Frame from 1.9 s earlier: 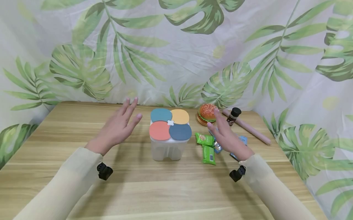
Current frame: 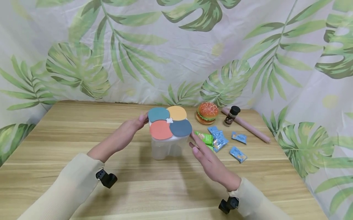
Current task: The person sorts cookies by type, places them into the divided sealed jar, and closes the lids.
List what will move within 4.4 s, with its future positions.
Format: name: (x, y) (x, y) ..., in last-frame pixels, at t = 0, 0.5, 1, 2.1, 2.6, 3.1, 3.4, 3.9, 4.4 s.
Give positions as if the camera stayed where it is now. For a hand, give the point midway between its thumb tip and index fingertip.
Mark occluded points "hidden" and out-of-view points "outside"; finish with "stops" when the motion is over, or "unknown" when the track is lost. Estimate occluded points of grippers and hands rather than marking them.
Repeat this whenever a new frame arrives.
left hand: (143, 113) (143, 117) (141, 118) (155, 128) (158, 131) (157, 130) (156, 130) (159, 128) (158, 123)
right hand: (186, 136) (189, 123) (189, 121) (180, 123) (169, 134) (171, 132) (171, 132) (171, 128) (173, 118)

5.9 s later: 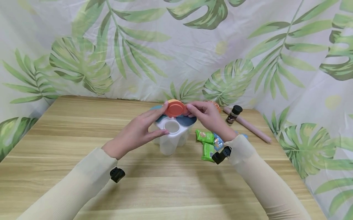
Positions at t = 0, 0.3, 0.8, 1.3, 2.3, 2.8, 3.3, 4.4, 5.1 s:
green cookie packet: (205, 136) (205, 136) (205, 136) (205, 136) (204, 130) (207, 118) (208, 104) (174, 120) (175, 123)
right hand: (179, 108) (191, 111) (195, 132) (194, 132) (195, 123) (200, 111) (202, 98) (171, 119) (172, 122)

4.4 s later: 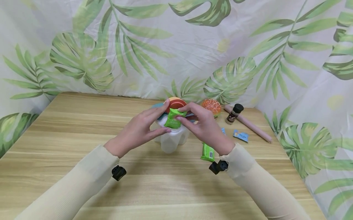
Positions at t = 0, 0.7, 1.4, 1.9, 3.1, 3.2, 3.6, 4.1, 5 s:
green cookie packet: (175, 119) (176, 121) (173, 124) (172, 126) (170, 144) stops
right hand: (172, 117) (172, 120) (170, 127) (170, 128) (193, 126) (196, 129) (201, 144) (201, 148) (204, 142)

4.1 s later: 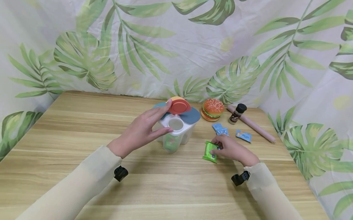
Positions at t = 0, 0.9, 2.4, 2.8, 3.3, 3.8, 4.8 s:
green cookie packet: (211, 152) (213, 150) (181, 116) (177, 120) (174, 126) (174, 128) (173, 141)
right hand: (204, 148) (206, 142) (182, 111) (175, 117) (171, 126) (171, 128) (176, 121)

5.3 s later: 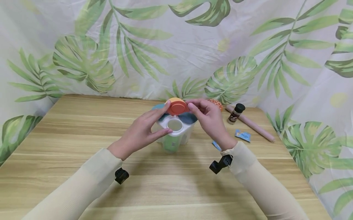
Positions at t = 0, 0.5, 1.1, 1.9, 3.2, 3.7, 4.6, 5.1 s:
left hand: (164, 118) (165, 113) (166, 111) (163, 122) (164, 124) (164, 125) (147, 117) (148, 120)
right hand: (181, 104) (178, 106) (178, 110) (176, 126) (175, 131) (174, 131) (192, 104) (191, 105)

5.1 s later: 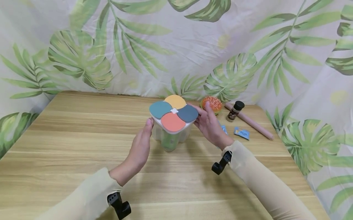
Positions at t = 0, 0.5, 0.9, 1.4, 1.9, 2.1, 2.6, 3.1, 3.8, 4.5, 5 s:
left hand: (146, 118) (145, 106) (148, 103) (150, 102) (145, 93) (156, 108) (164, 130) (163, 129) (162, 128) (164, 127) (163, 125)
right hand: (190, 102) (195, 113) (193, 125) (192, 129) (189, 130) (181, 130) (174, 133) (174, 133) (173, 131) (175, 129) (175, 120)

